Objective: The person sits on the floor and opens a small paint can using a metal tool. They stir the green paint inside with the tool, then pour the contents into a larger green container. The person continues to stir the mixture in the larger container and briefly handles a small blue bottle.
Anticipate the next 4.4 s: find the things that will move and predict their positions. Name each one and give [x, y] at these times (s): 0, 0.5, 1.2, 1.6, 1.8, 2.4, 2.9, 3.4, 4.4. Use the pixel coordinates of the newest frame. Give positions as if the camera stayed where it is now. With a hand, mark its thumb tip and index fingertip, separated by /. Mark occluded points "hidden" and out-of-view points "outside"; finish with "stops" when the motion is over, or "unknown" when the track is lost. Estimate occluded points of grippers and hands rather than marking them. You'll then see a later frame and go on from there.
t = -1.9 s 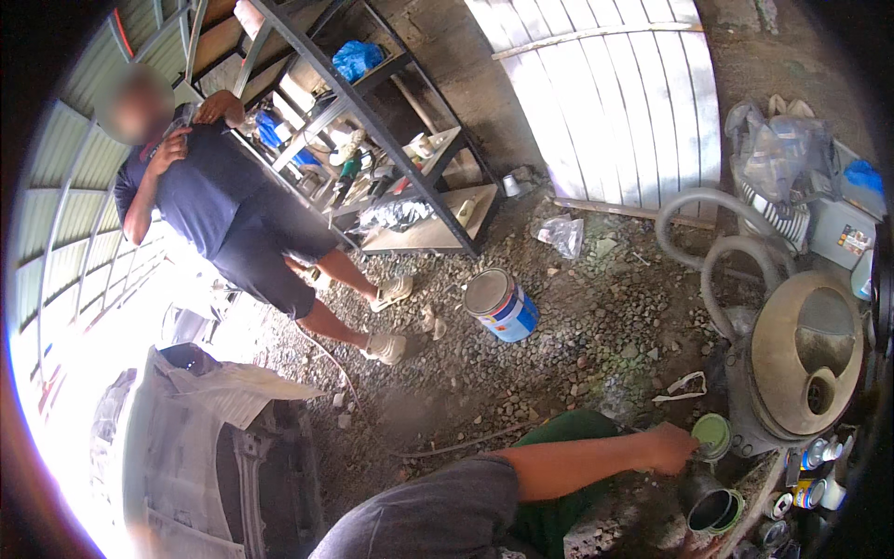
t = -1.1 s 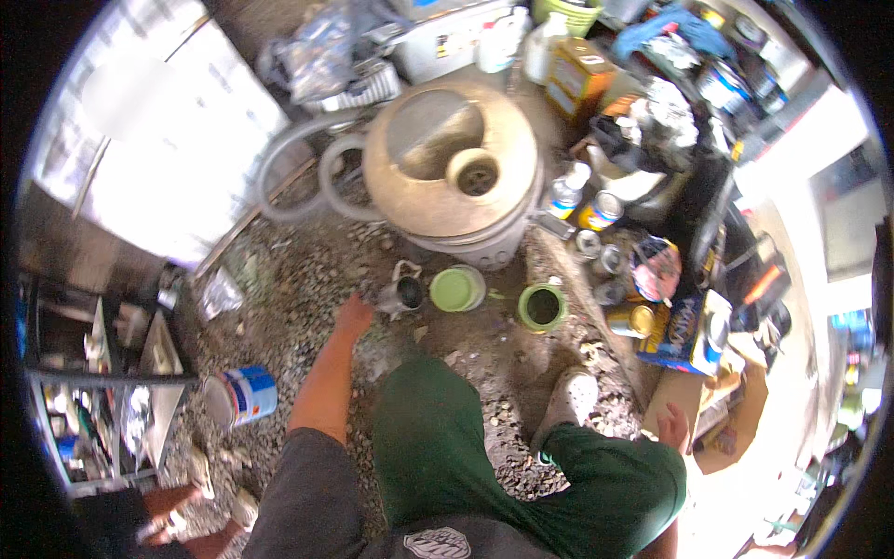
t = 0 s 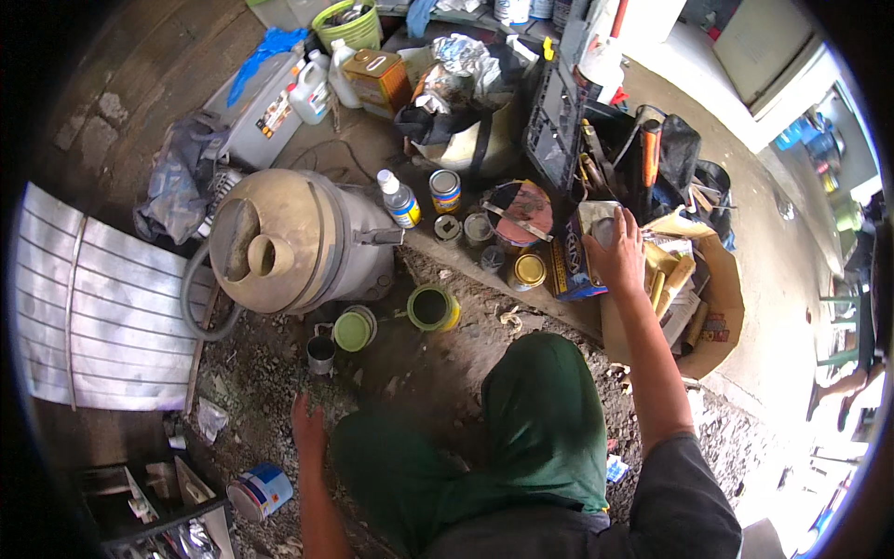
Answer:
blue Prime urethane thinner can: [580, 254] [580, 254] [580, 254] [580, 254] [586, 249] [607, 261] [657, 264] [515, 282] [431, 348]
open yellow paint can with green rim: [433, 309] [433, 309] [433, 309] [433, 309] [433, 309] [433, 309] [429, 303] [390, 321] [360, 336]
small white cup: [602, 231] [605, 234] [524, 266] stops
left hand: [317, 411]/[304, 396] [382, 417]/[368, 377] [514, 453]/[528, 419] [515, 447]/[525, 412] [513, 449]/[519, 417] [439, 387]/[420, 352] [464, 325]/[419, 289] [438, 348]/[393, 293] [426, 347]/[383, 294]
right hand: [588, 239]/[620, 208] [596, 245]/[618, 211] [527, 291]/[522, 243] [531, 290]/[530, 244] [564, 255]/[593, 214] [619, 260]/[650, 221] [699, 260]/[734, 193] [584, 317]/[529, 235] [459, 340]/[420, 334]

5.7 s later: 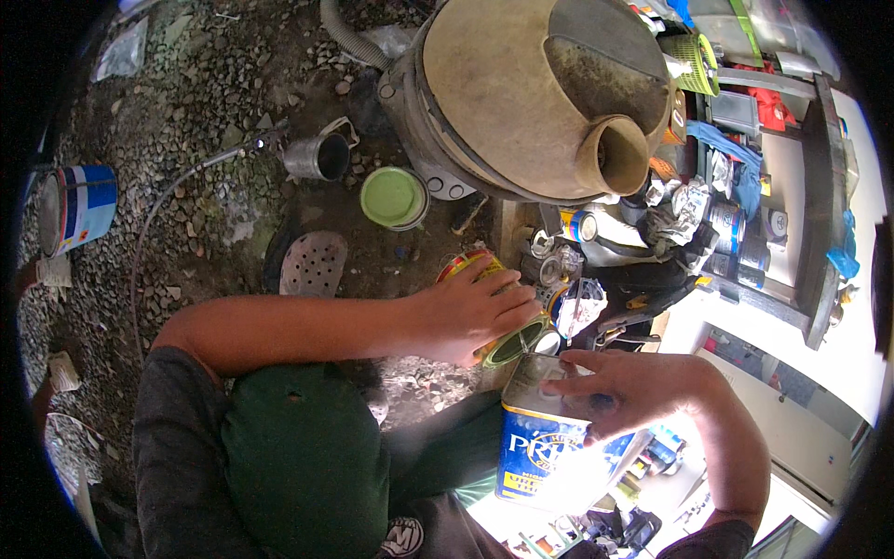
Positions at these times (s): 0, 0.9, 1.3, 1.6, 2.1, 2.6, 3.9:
blue Prime urethane thinner can: [555, 426] [558, 372] [646, 396] [638, 445] [548, 384] [561, 377] [561, 377]
open yellow paint can with green rim: [493, 312] [566, 307] [530, 312] [503, 328] [481, 328] [482, 308] [468, 317]
left hand: [480, 353]/[537, 306] [493, 330]/[538, 251] [450, 326]/[494, 249] [428, 340]/[476, 274] [413, 342]/[458, 278] [425, 329]/[451, 251] [345, 305]/[345, 271]
right hand: [587, 449]/[545, 387] [593, 433]/[580, 376] [655, 465]/[703, 408] [652, 487]/[703, 457] [564, 399]/[604, 399] [549, 363]/[600, 358] [436, 333]/[486, 290]

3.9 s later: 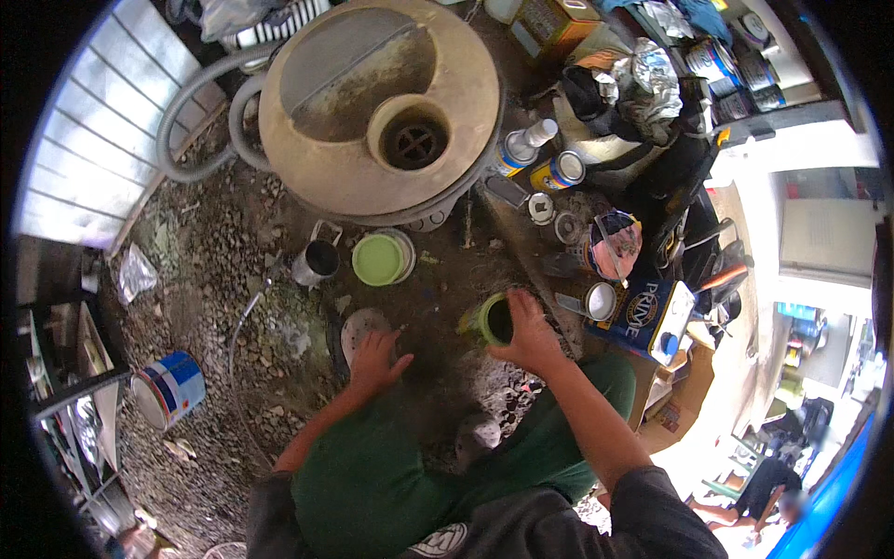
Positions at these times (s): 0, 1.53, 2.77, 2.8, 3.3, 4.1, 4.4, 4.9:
open yellow paint can with green rim: [492, 320] [502, 309] [501, 303] [494, 301] [497, 314] [487, 312] [481, 314] [500, 301]

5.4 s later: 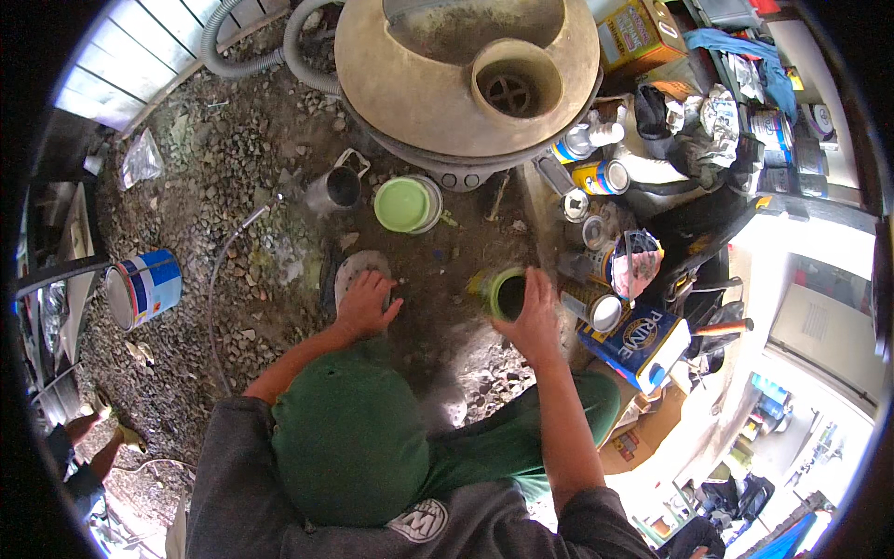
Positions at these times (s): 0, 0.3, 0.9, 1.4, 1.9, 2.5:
open yellow paint can with green rim: [501, 293] [504, 287] [509, 283] [503, 264] [480, 263] [495, 248]
spray gun with metal cup: [334, 190] [334, 190] [334, 190] [334, 190] [307, 198] [311, 277]
left hand: [398, 302]/[390, 282] [399, 301]/[390, 281] [396, 302]/[390, 283] [354, 269]/[342, 243] [269, 207]/[259, 188] [281, 278]/[277, 221]
right hand: [494, 318]/[533, 266] [491, 316]/[530, 263] [496, 309]/[536, 259] [493, 291]/[535, 242] [462, 296]/[510, 242] [473, 275]/[529, 231]

